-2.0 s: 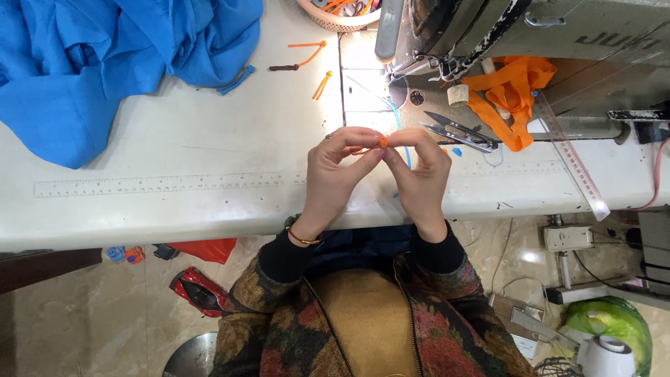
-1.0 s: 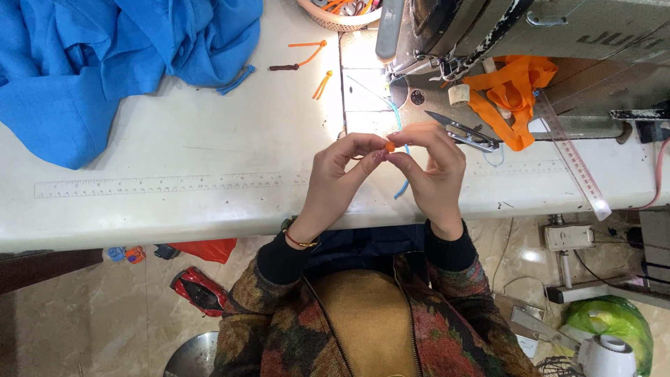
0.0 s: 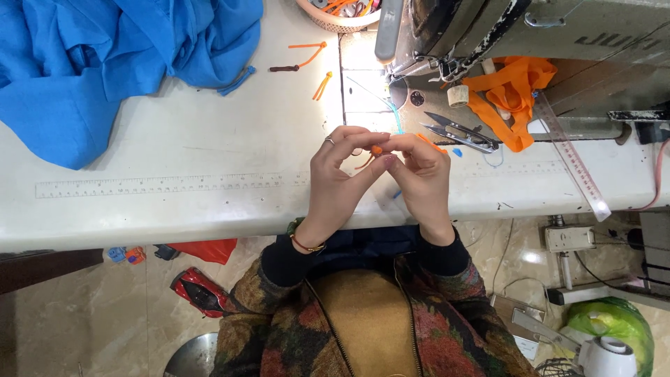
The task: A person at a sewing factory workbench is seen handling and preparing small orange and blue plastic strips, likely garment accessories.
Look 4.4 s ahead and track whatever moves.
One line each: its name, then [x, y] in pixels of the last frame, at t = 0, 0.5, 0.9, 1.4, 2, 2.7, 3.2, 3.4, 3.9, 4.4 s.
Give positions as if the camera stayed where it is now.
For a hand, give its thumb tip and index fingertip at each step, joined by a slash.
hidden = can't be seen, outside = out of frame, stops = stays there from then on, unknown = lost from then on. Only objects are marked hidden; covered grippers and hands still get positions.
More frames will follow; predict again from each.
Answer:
orange knotted fabric cord: [377, 151] [377, 154] [390, 154] [391, 152] [395, 150] [392, 150] [393, 150] [392, 150] [385, 107] [384, 107]
left hand: [392, 157]/[386, 136] [386, 159]/[382, 144] [392, 166]/[384, 138] [383, 158]/[387, 146] [377, 157]/[383, 146] [386, 148]/[392, 141] [383, 152]/[387, 145] [383, 153]/[385, 146] [383, 113]/[379, 113] [375, 114]/[379, 114]
right hand: [372, 153]/[374, 148] [375, 157]/[378, 153] [384, 156]/[388, 152] [384, 156]/[387, 152] [387, 151]/[387, 152] [384, 154]/[387, 156] [388, 151]/[385, 153] [389, 151]/[385, 153] [387, 115]/[385, 120] [378, 112]/[382, 114]

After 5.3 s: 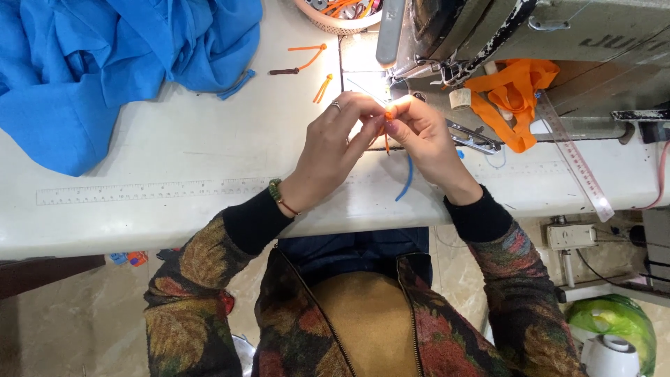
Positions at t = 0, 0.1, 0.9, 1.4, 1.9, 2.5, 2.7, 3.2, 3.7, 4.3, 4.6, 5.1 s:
orange knotted fabric cord: [388, 116] [385, 119] [387, 128] [385, 131] [385, 134] [389, 144] [383, 137] [385, 145] [389, 134] [391, 139] [388, 133] [387, 136]
left hand: [380, 118]/[384, 112] [382, 125]/[383, 108] [378, 133]/[387, 126] [378, 134]/[383, 128] [377, 131]/[392, 133] [383, 143]/[388, 142] [377, 136]/[395, 119] [387, 142]/[393, 141] [388, 142]/[393, 139] [385, 147]/[387, 142] [388, 137]/[394, 125] [393, 136]/[399, 132]
right hand: [381, 120]/[379, 121] [380, 124]/[380, 124] [394, 126]/[388, 121] [393, 122]/[387, 120] [386, 134]/[382, 121] [393, 133]/[387, 131] [393, 133]/[388, 128] [395, 133]/[391, 133] [395, 143]/[398, 110] [393, 135]/[391, 131] [393, 134]/[394, 125] [393, 133]/[391, 120]

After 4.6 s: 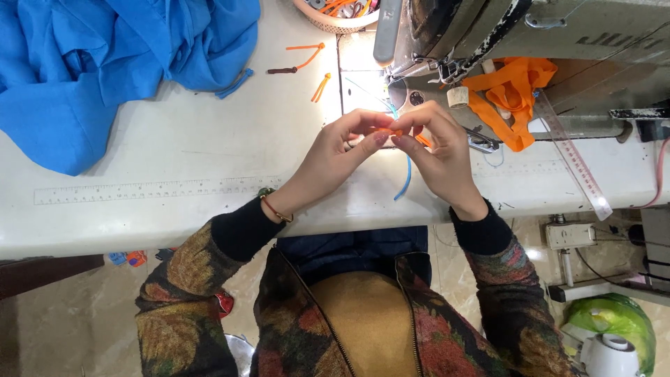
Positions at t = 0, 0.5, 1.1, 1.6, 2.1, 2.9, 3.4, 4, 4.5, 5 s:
orange knotted fabric cord: [387, 132] [385, 135] [384, 119] [381, 118] [382, 119] [379, 123] [379, 127] stops
left hand: [387, 136]/[393, 124] [391, 135]/[398, 131] [377, 121]/[381, 137] [378, 120]/[380, 137] [373, 120]/[373, 143] [378, 122]/[375, 128] [379, 133]/[382, 135] [378, 125]/[383, 126] [381, 127]/[384, 124] [383, 131]/[386, 133]
right hand: [392, 133]/[393, 124] [392, 132]/[390, 119] [386, 128]/[390, 107] [385, 113]/[386, 117] [385, 127]/[389, 116] [387, 124]/[388, 119] [389, 124]/[389, 123] [384, 126]/[393, 100] [381, 127]/[386, 118] [381, 127]/[385, 126]

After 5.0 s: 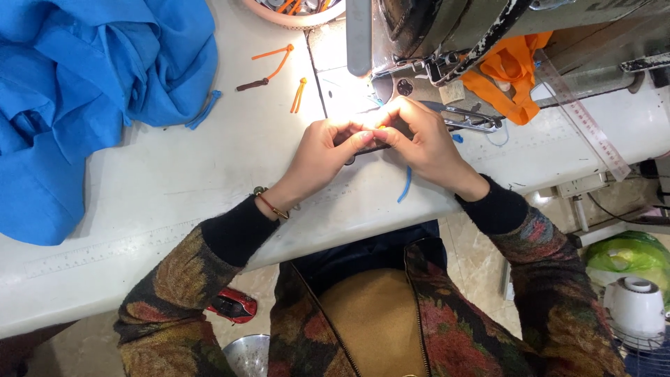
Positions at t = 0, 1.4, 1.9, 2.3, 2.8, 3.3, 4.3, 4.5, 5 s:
orange knotted fabric cord: [377, 129] [349, 117] [347, 116] [348, 123] [352, 120] [382, 119] [369, 123] stops
metal thread snips: [469, 119] hidden [370, 118] [380, 150] [383, 147] [416, 130] [377, 128] [377, 127] [384, 126]
left hand: [376, 134]/[380, 135] [340, 103]/[340, 98] [334, 98]/[333, 94] [334, 103]/[333, 98] [338, 109]/[333, 98] [376, 136]/[380, 134] [361, 121]/[369, 129] [362, 120]/[370, 135] [364, 129]/[370, 131]
right hand: [373, 130]/[377, 128] [425, 112]/[430, 115] [366, 124]/[378, 115] [351, 142]/[353, 119] [363, 122]/[359, 121] [379, 122]/[390, 116] [367, 125]/[371, 143] [378, 125]/[380, 149] [378, 131]/[392, 139]

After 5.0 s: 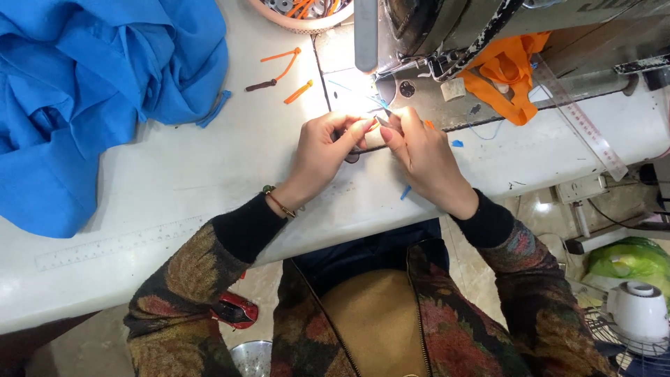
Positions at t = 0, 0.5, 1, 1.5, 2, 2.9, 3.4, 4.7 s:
orange knotted fabric cord: [373, 123] [370, 125] [375, 124] [377, 127] [378, 127] [375, 125] [375, 124] [354, 141]
metal thread snips: [388, 123] [388, 125] [397, 127] [395, 150] [402, 147] [387, 128] stops
right hand: [383, 128]/[396, 137] [383, 133]/[398, 143] [386, 135]/[397, 118] [380, 135]/[381, 130] [382, 132]/[384, 130] [380, 140]/[392, 138] stops

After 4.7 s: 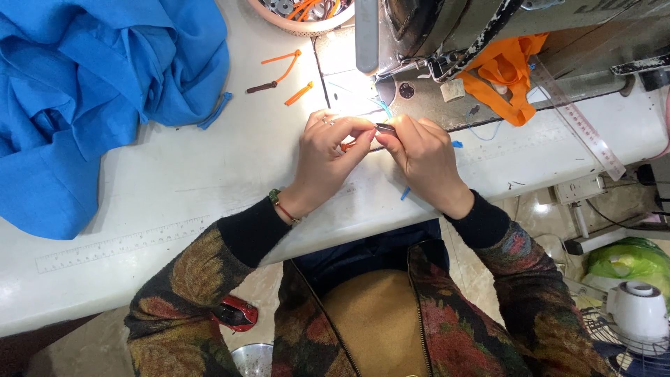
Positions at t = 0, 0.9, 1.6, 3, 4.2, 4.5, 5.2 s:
orange knotted fabric cord: [354, 142] [352, 144] [354, 140] [378, 137] [378, 130] [377, 130] [381, 123]
metal thread snips: [386, 129] [390, 128] [389, 130] [417, 137] [428, 126] [421, 132] [420, 128]
right hand: [377, 138]/[394, 140] [379, 138]/[393, 139] [380, 140]/[391, 139] [380, 134]/[385, 127] [409, 115]/[405, 115] [393, 124]/[389, 121] [384, 125]/[390, 122]

